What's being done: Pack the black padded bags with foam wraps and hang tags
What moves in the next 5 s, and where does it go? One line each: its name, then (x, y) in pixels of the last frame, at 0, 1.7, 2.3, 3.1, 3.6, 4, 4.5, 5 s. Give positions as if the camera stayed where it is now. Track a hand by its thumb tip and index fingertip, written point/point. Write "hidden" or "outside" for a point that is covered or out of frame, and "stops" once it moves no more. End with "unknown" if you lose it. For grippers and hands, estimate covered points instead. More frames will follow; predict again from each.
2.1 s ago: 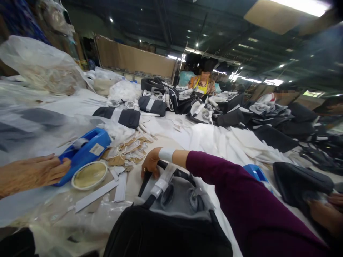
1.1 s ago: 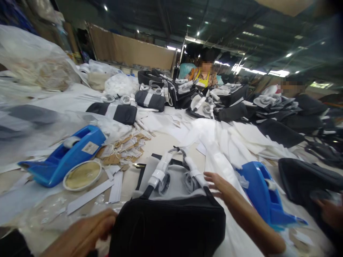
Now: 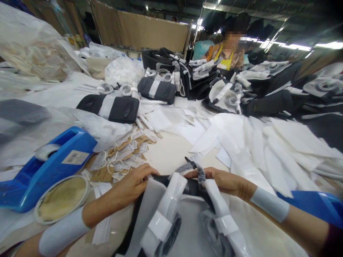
black padded bag with foam-wrapped straps: (180, 232) (181, 256) (183, 247) outside outside outside (147, 256) outside
right hand: (200, 188)/(185, 179) outside/(240, 235) outside/(241, 239) outside (145, 254)/(144, 237) outside/(142, 233) (138, 256)/(141, 250) (134, 255)/outside

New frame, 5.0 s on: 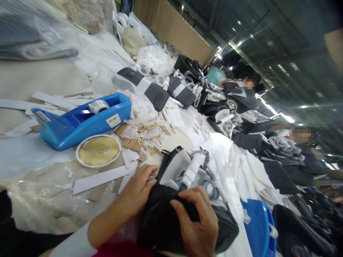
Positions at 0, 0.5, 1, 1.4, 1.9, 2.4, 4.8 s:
black padded bag with foam-wrapped straps: (185, 207) (189, 211) (187, 209) (188, 214) (184, 220) (186, 223) (214, 211)
left hand: (155, 179)/(161, 171) (174, 162)/(169, 160) (174, 160)/(168, 157) (174, 158)/(170, 156) (158, 181)/(162, 176) (171, 200)/(167, 184) unknown
right hand: (178, 199)/(180, 202) (169, 207)/(175, 192) (168, 211)/(174, 210) (175, 218)/(176, 227) (175, 215)/(179, 221) (176, 220)/(178, 227) (220, 228)/(216, 227)

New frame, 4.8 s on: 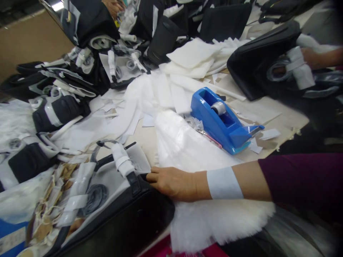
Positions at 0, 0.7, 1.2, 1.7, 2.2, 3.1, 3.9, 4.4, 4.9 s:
black padded bag with foam-wrapped straps: (115, 211) (94, 243) outside outside (83, 250) (86, 245) (87, 250) (97, 240) (99, 234)
right hand: (154, 196)/(154, 197) (128, 234)/(126, 176) (69, 244)/(67, 244) (66, 245)/outside (75, 239)/(69, 252) (117, 197)/(113, 203) (121, 247)/(126, 170) (126, 191)/(127, 184) (126, 186)/(131, 185)

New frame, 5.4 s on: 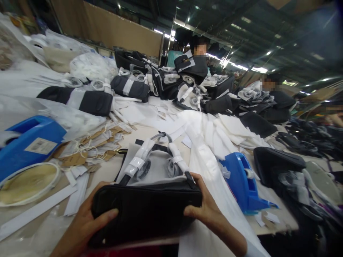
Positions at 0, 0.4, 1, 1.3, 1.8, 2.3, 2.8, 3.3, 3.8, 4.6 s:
black padded bag with foam-wrapped straps: (147, 198) (147, 195) (147, 191) (149, 189) (147, 193) (146, 194) (146, 193) (147, 191) (148, 190) (147, 195)
left hand: (118, 205)/(112, 188) (121, 199)/(116, 193) (123, 189)/(116, 182) (124, 188)/(116, 183) (146, 194)/(163, 178) (143, 191)/(159, 180) (145, 192)/(159, 181) (145, 191)/(160, 177) (145, 189)/(158, 174) (156, 197)/(159, 176)
right hand: (184, 210)/(187, 175) (178, 195)/(184, 185) (174, 185)/(182, 179) (172, 183)/(179, 183) (174, 182)/(181, 176) unknown

